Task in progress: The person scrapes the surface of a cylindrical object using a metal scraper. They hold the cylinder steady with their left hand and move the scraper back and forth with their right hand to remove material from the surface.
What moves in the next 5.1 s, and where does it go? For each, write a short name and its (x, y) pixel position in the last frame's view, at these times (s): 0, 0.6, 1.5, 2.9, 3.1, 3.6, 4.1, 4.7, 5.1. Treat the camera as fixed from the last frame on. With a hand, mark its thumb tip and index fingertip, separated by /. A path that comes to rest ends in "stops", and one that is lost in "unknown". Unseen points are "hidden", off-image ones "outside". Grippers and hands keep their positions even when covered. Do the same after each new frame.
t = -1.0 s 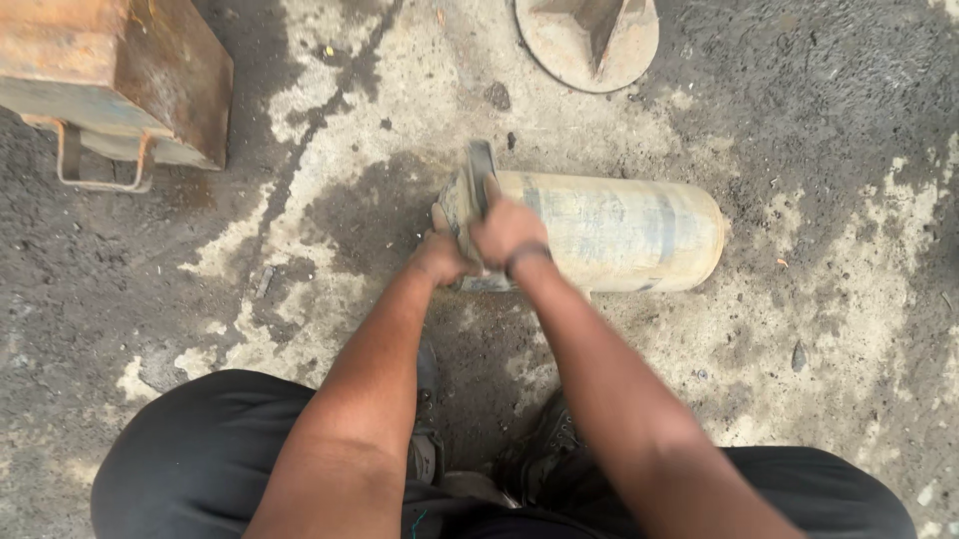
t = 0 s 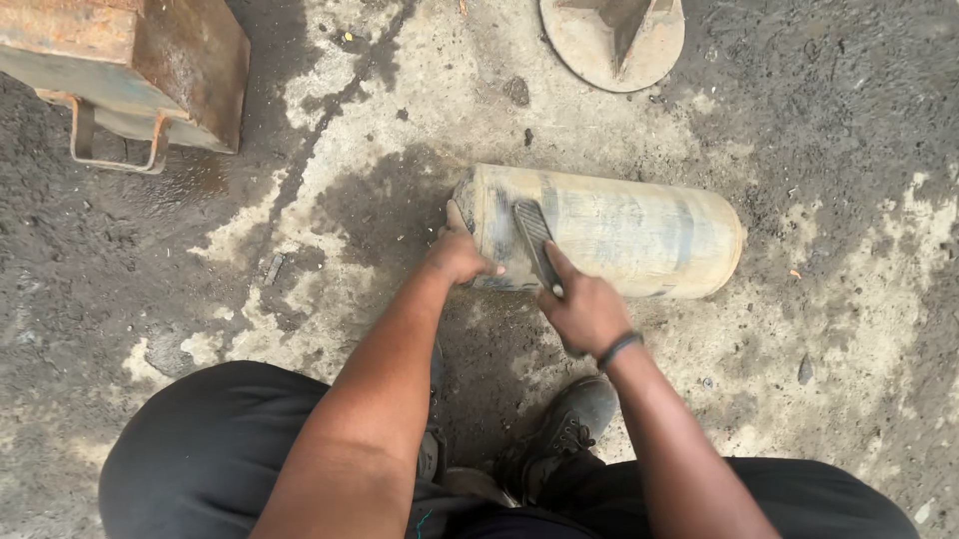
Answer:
gray wire brush scraper: (545, 266) (537, 258) (569, 192) (527, 215) (535, 218) (499, 212) (641, 243) (672, 261) (564, 245)
left hand: (500, 270)/(441, 202) (494, 270)/(431, 203) (491, 268)/(442, 219) (479, 262)/(435, 217) (483, 264)/(426, 202) (481, 262)/(463, 250) (470, 207)/(454, 222) (453, 200)/(446, 213) (451, 198)/(437, 206)
right hand: (539, 283)/(554, 238) (536, 276)/(545, 232) (564, 208)/(569, 194) (523, 251)/(535, 239) (533, 248)/(535, 255) (504, 257)/(520, 225) (625, 259)/(650, 243) (644, 278)/(692, 258) (558, 278)/(567, 284)

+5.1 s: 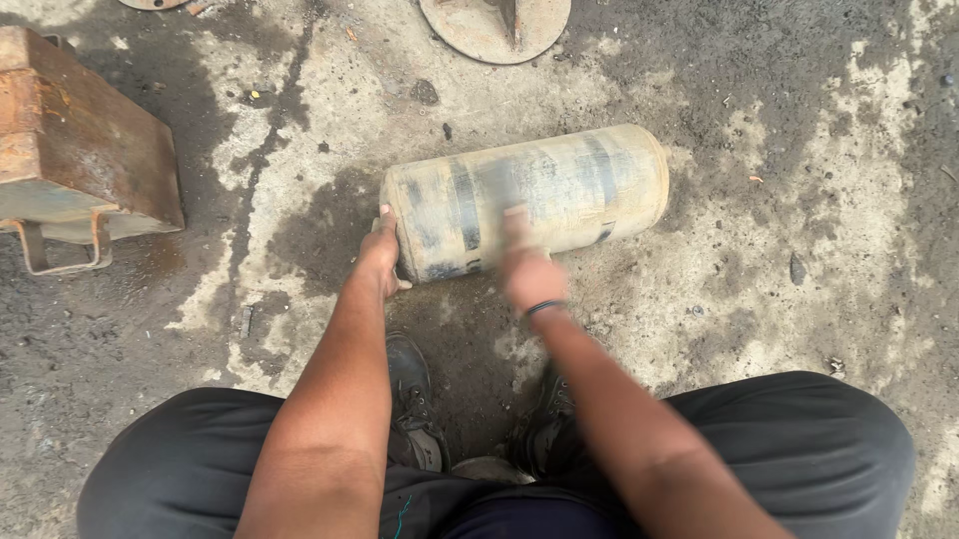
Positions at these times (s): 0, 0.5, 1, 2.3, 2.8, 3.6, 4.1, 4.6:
gray wire brush scraper: (509, 219) (446, 258) (539, 210) (542, 216) (645, 204) (524, 215) (655, 190) (654, 186)
left hand: (385, 207)/(383, 219) (385, 207)/(394, 224) (382, 205)/(389, 223) (383, 201)/(384, 216) (382, 195)/(387, 212) (378, 193)/(385, 205) (424, 194)/(370, 196) (442, 200)/(369, 171)
right hand: (512, 252)/(527, 255) (452, 290)/(463, 255) (530, 243)/(538, 244) (523, 248)/(552, 215) (618, 221)/(650, 199) (531, 258)/(539, 221) (634, 216)/(659, 177) (634, 203)/(672, 170)

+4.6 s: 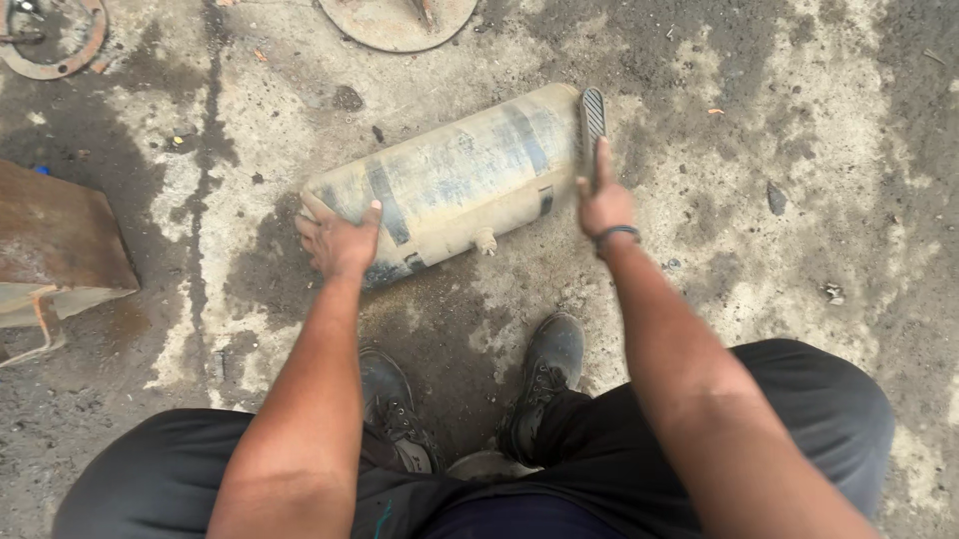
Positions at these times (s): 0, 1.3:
left hand: (377, 209)/(297, 195) (323, 189)/(306, 202)
right hand: (577, 170)/(608, 126) (565, 174)/(589, 133)

